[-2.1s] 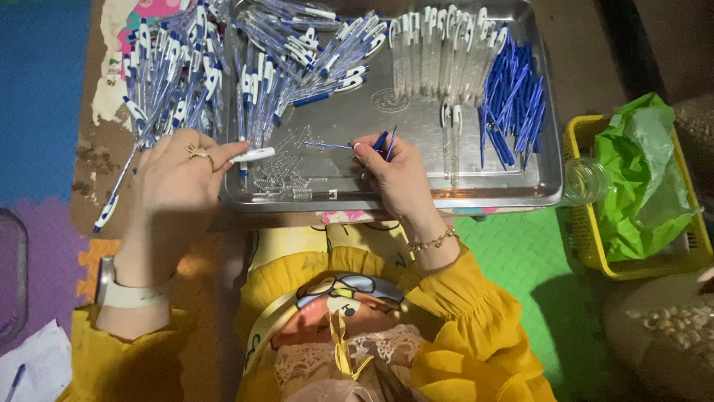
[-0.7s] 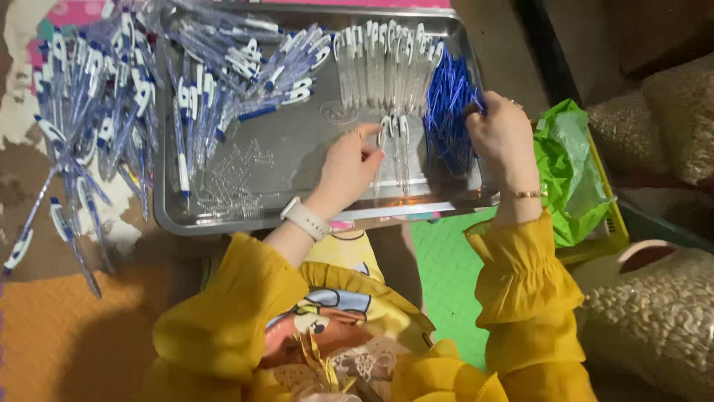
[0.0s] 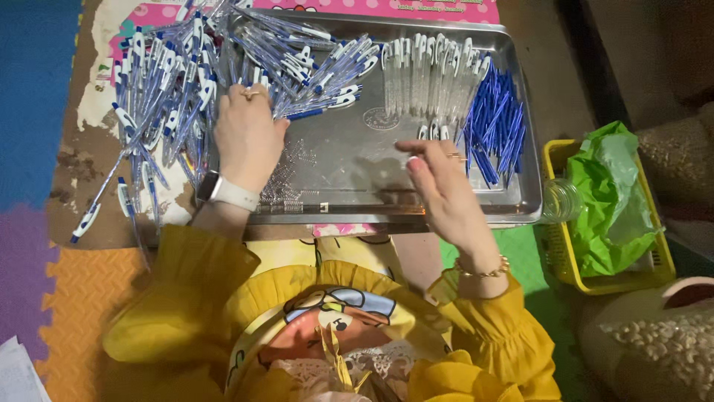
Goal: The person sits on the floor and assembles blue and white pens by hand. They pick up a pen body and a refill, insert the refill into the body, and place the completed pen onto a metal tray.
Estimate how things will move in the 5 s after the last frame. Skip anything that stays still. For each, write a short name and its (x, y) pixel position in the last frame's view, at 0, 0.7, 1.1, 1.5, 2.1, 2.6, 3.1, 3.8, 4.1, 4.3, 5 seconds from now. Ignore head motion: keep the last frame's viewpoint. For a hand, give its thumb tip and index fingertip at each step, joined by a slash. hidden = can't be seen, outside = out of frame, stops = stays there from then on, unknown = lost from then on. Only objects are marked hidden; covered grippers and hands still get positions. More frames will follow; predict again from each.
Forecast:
clear pen barrel with white clip: hidden (339, 173) (324, 180) (318, 180) (319, 185) (323, 188) (308, 190) (318, 198) (318, 198) (303, 201) (253, 183)
blue refill with plunger: hidden (342, 168) (330, 174) (324, 174) (326, 179) (328, 182) (319, 182) (326, 188) (326, 186) (358, 152) (350, 154)
thin blue stick tool: hidden (363, 151) (352, 163) (342, 167) (339, 175) (342, 177) (330, 174) (364, 153) (365, 146) (371, 185) (415, 137)
left hand: (283, 120)/(266, 110) (312, 217)/(307, 203) (325, 200)/(327, 177) (317, 193)/(322, 174) (322, 197)/(329, 174) (322, 202)/(327, 176) (320, 201)/(323, 178) (324, 207)/(326, 188) (311, 209)/(321, 196) (295, 214)/(310, 203) (241, 190)/(250, 179)
right hand: (415, 160)/(400, 145) (363, 162)/(358, 151) (352, 170)/(347, 157) (344, 175)/(344, 165) (339, 179)/(339, 168) (345, 178)/(339, 173) (336, 179)/(334, 171) (339, 152)/(332, 151) (352, 143)/(337, 145) (400, 117)/(380, 117) (403, 122)/(387, 119)

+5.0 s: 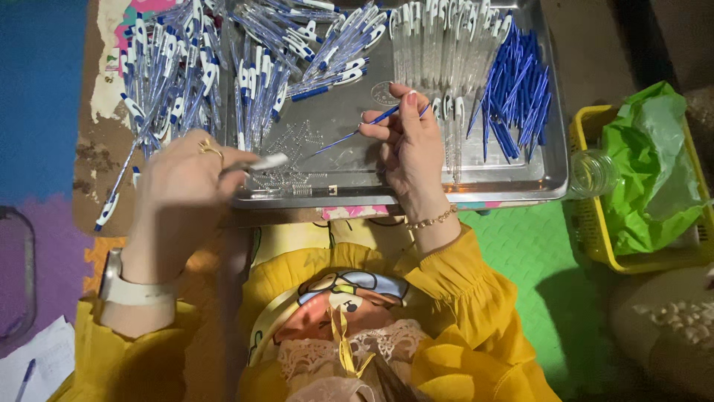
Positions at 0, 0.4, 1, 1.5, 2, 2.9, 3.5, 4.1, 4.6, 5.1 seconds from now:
clear pen barrel with white clip: (250, 168) (239, 153) (409, 136) (421, 147) (400, 135) stops
blue refill with plunger: (356, 133) (360, 130) (549, 127) hidden hidden hidden hidden hidden hidden hidden
clear pen barrel with white clip: hidden hidden hidden hidden hidden (350, 141) (341, 166) (340, 175) (335, 182) (329, 191)
blue refill with plunger: hidden hidden hidden hidden hidden (353, 136) (342, 162) (341, 172) (336, 178) (330, 189)
thin blue stick tool: (424, 112) (429, 113) hidden hidden (399, 150) (383, 142) (353, 162) hidden hidden hidden
left hand: (245, 175)/(254, 163) (227, 161)/(244, 145) (393, 167)/(407, 144) (431, 174)/(438, 153) (334, 87)/(328, 76) (345, 138)/(359, 119) (342, 167)/(350, 151) (337, 176)/(338, 156) (336, 187)/(334, 163) (330, 196)/(332, 174)
right hand: (410, 95)/(394, 93) (417, 93)/(398, 95) (608, 58)/(581, 73) (517, 70)/(513, 73) (401, 154)/(397, 151) (384, 147)/(383, 132) (358, 169)/(358, 156) (350, 175)/(347, 165) (342, 181)/(342, 170) (337, 184)/(336, 172)

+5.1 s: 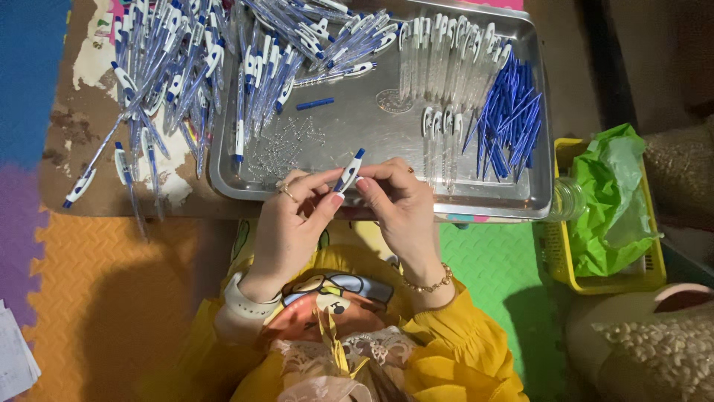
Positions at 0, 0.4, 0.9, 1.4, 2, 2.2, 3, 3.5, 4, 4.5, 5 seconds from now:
clear pen barrel with white clip: (338, 190) (334, 189) (335, 190) (328, 190) (312, 183) (284, 159) (269, 149) (254, 140) (283, 161) (292, 160) (297, 175)
blue refill with plunger: (339, 188) (337, 186) (337, 187) (330, 186) (379, 139) (379, 140) (378, 141) (380, 137) (533, 126) hidden hidden
thin blue stick tool: hidden (349, 189) (347, 190) (395, 161) (448, 128) (449, 137) (445, 138) (446, 137) (595, 136) (454, 160) (349, 178)
left hand: (337, 195)/(340, 173) (328, 191)/(338, 176) (334, 193)/(339, 175) (326, 191)/(333, 175) (301, 182)/(320, 174) (281, 169)/(290, 156) (266, 146)/(254, 132) (237, 135)/(253, 118) (264, 161)/(274, 151) (273, 166)/(287, 161) (274, 164)/(270, 167)
right hand: (350, 184)/(350, 172) (356, 191)/(356, 181) (352, 192)/(352, 182) (359, 181)/(356, 162) (443, 109)/(415, 105) (447, 117)/(423, 110) (441, 116)/(412, 111) (433, 118)/(403, 117) (558, 113)/(542, 108) (510, 97)/(509, 99) (334, 177)/(323, 162)

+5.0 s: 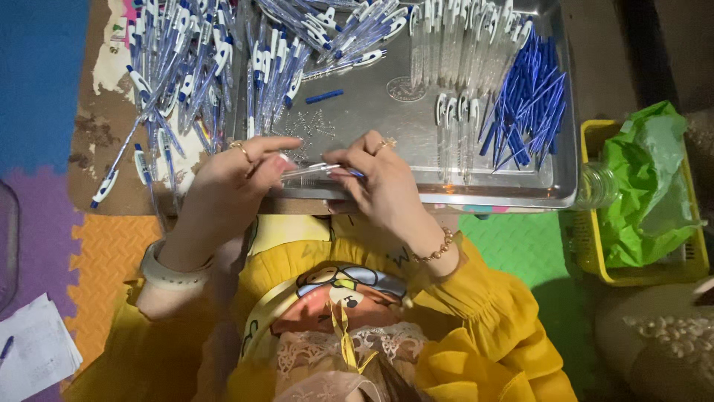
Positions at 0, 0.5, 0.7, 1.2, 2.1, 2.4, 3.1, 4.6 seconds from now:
clear pen barrel with white clip: (299, 173) (286, 162) (292, 164) (299, 140) (322, 151) (322, 151) (322, 151) (339, 185)
thin blue stick tool: (355, 173) (357, 170) (348, 173) (384, 152) hidden hidden (436, 129) (436, 185)
left hand: (278, 162)/(274, 165) (271, 159)/(271, 126) (279, 153)/(286, 143) (266, 146)/(270, 118) (258, 149)/(270, 135) (260, 150)/(271, 136) (258, 149)/(270, 137) (309, 208)/(316, 202)
right hand: (339, 172)/(328, 158) (339, 170)/(336, 153) (330, 169)/(325, 154) (345, 143)/(351, 138) (378, 111)/(384, 113) (400, 97)/(394, 110) (402, 105)/(395, 103) (393, 169)/(384, 162)

